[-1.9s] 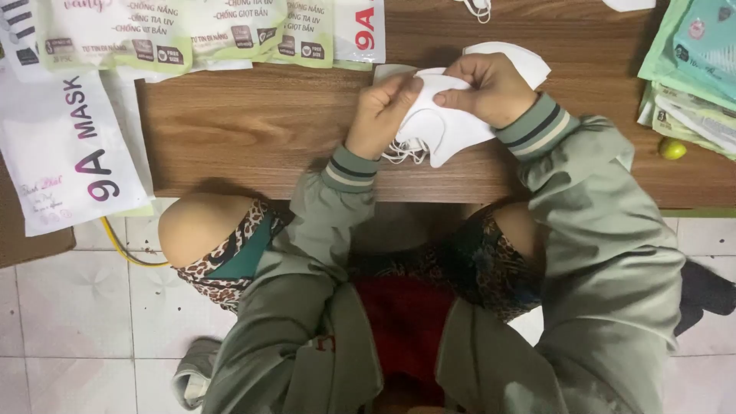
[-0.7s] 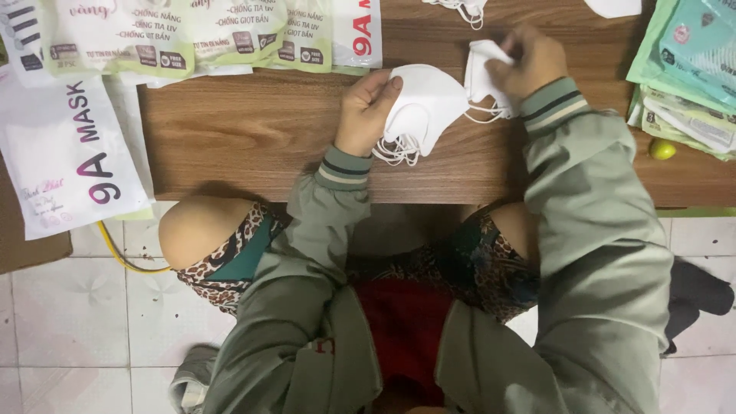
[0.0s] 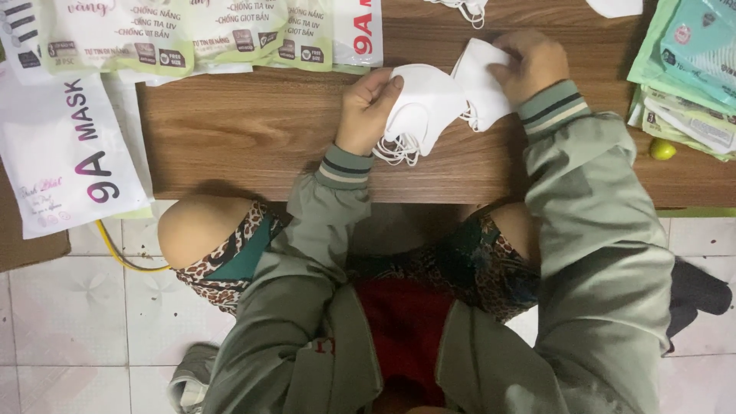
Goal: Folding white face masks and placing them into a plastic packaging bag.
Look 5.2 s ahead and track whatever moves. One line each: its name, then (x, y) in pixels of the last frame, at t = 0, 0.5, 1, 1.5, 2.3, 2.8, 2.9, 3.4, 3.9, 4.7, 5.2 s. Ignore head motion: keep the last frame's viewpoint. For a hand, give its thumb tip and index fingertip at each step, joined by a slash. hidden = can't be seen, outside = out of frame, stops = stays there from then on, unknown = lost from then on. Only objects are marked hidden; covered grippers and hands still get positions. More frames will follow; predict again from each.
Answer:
stack of white face masks: (420, 108) (418, 110) (416, 111) (410, 117) (414, 114) (418, 115) (417, 114) (424, 114) (396, 88) (374, 81) (401, 98)
white face mask: (483, 83) (477, 87) (478, 77) (480, 67) (432, 109) (430, 115) (430, 111) (433, 111) hidden hidden hidden
white face mask: hidden hidden hidden hidden hidden hidden hidden hidden hidden (425, 105) (477, 85)
left hand: (398, 80)/(407, 71) (400, 81)/(405, 76) (396, 80)/(402, 75) (398, 81)/(405, 75) (392, 74)/(408, 73) (397, 77)/(411, 79) (393, 75)/(409, 74) (407, 79)/(404, 46) (358, 67)/(359, 48) (340, 52)/(365, 39) (370, 71)/(380, 61)
right hand: (495, 69)/(494, 46) (482, 79)/(492, 61) (495, 63)/(502, 56) (495, 55)/(510, 33) (432, 88)/(440, 76) (430, 92)/(438, 82) (433, 87)/(442, 81) (433, 85)/(447, 77) (438, 82)/(442, 91) (429, 105)/(434, 112) (472, 76)/(483, 35)

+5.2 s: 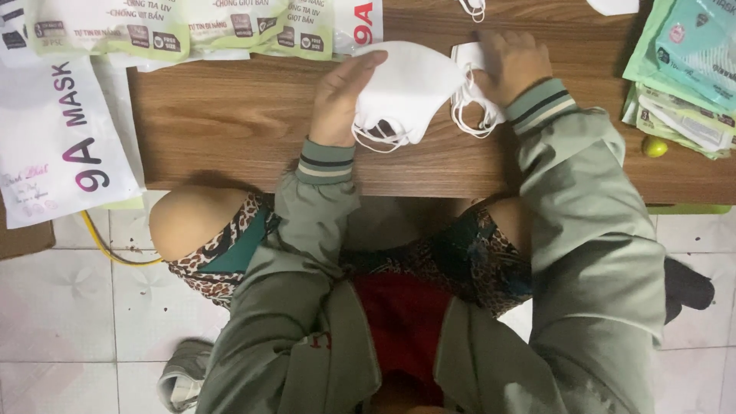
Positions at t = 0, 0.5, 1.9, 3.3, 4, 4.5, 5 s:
stack of white face masks: (403, 92) (401, 91) (421, 117) (409, 97) (399, 92) (417, 110) (423, 109)
white face mask: (476, 80) (484, 79) (441, 121) hidden hidden hidden hidden
white face mask: hidden hidden (515, 68) (486, 79) (459, 108) (438, 117) (431, 110)
left hand: (371, 63)/(381, 53) (371, 63)/(382, 54) (416, 91)/(426, 86) (384, 70)/(394, 66) (388, 73)/(396, 77) (406, 83)/(419, 78) (406, 84)/(410, 84)
right hand: (472, 71)/(483, 31) (480, 72)/(500, 43) (430, 95)/(435, 85) (491, 75)/(506, 38) (457, 75)/(464, 70) (430, 93)/(440, 87) (452, 63)/(453, 64)

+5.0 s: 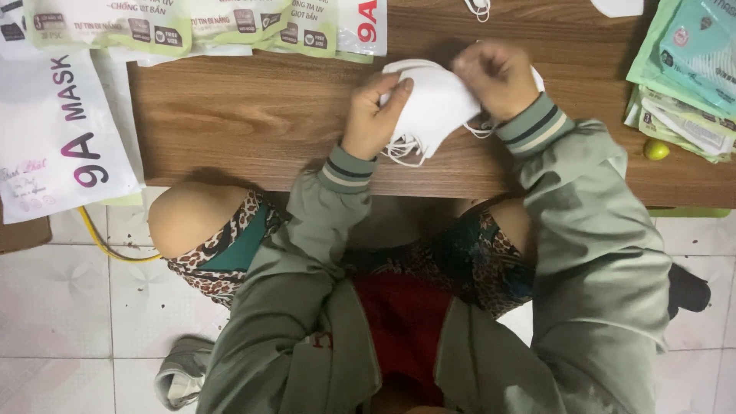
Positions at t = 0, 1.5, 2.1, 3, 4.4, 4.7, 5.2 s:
stack of white face masks: (425, 109) (418, 102) (418, 102) (406, 97) stops
white face mask: (534, 80) (488, 83) (489, 84) (462, 109) hidden hidden hidden
white face mask: hidden hidden hidden hidden (484, 78) (504, 66) (476, 88)
left hand: (409, 84)/(413, 84) (395, 77)/(402, 77) (395, 76)/(402, 81) (396, 79)/(399, 75) (389, 72)/(394, 67) (390, 73)/(394, 69) (394, 73)/(398, 70)
right hand: (456, 63)/(456, 64) (483, 76)/(501, 51) (490, 74)/(502, 56) (462, 70)/(463, 71) (492, 74)/(503, 60) (529, 48)/(533, 26) (496, 57)/(502, 49)

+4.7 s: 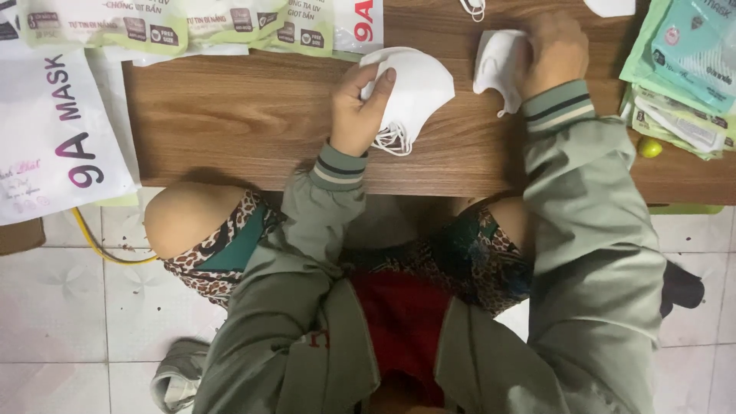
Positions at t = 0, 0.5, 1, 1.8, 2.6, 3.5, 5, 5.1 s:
stack of white face masks: (409, 94) (406, 94) (423, 112) (422, 109) (412, 111) (427, 113) (426, 100) (427, 99)
white face mask: (501, 67) (475, 88) (439, 115) hidden hidden hidden hidden hidden
white face mask: hidden (511, 43) (511, 43) (499, 65) (467, 86) (446, 114) hidden hidden
left hand: (390, 74)/(394, 70) (393, 73)/(398, 71) (400, 78)/(417, 80) (406, 87)/(408, 81) (400, 81)/(407, 80) (394, 71)/(409, 77) (389, 72)/(405, 56) (391, 76)/(412, 55)
right hand: (526, 48)/(530, 27) (495, 58)/(501, 49) (430, 94)/(436, 81) (499, 66)/(528, 43) (466, 83)/(471, 58) (433, 92)/(442, 86) (418, 117)/(432, 59) (418, 116)/(432, 58)

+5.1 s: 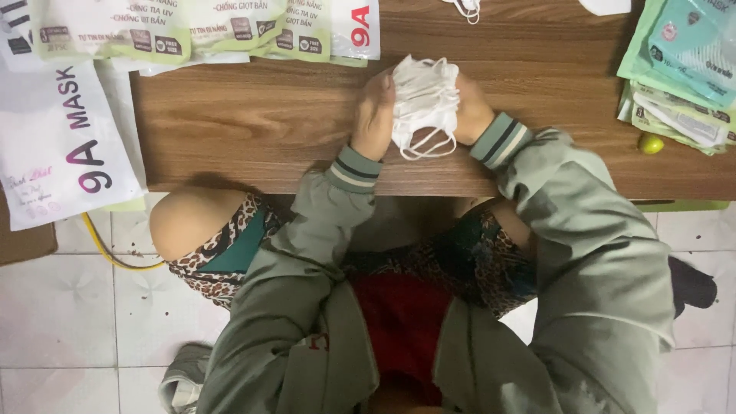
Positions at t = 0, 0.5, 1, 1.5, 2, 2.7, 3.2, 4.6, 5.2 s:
stack of white face masks: (424, 101) (423, 98) (427, 100) (425, 111) (432, 132) (412, 103) stops
left hand: (388, 79)/(408, 59) (384, 77)/(395, 58) (393, 82)/(397, 60) (363, 69)/(391, 59) (422, 105)/(418, 75) (387, 72)/(428, 64) (388, 74)/(416, 70) (385, 71)/(418, 65) (385, 73)/(412, 64)
right hand: (416, 118)/(428, 61) (414, 117)/(428, 56) (416, 117)/(428, 62) (440, 124)/(434, 59) (433, 120)/(431, 57) (456, 82)/(450, 42) (444, 98)/(443, 77) stops

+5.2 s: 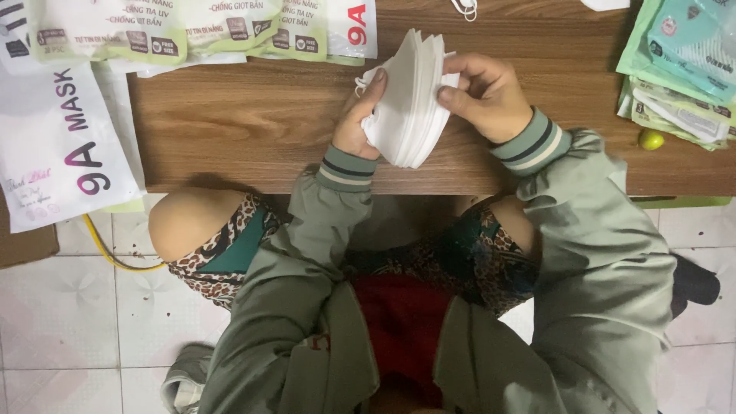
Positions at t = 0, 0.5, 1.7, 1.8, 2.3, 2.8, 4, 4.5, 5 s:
stack of white face masks: (408, 99) (409, 99) (413, 101) (413, 101) (413, 101) (413, 101) (415, 103) (415, 103) (420, 114)
left hand: (382, 72)/(409, 63) (380, 71)/(409, 63) (386, 73)/(406, 59) (386, 74)/(408, 59) (386, 74)/(405, 62) (386, 73)/(405, 64) (388, 78)/(402, 66) (389, 76)/(406, 64) (402, 87)/(396, 63)
right hand: (440, 95)/(433, 74) (435, 95)/(445, 27) (446, 84)/(439, 60) (443, 85)/(437, 61) (443, 80)/(433, 62) (437, 105)/(433, 64) (444, 79)/(434, 61) (445, 84)/(439, 60) (443, 84)/(445, 34)

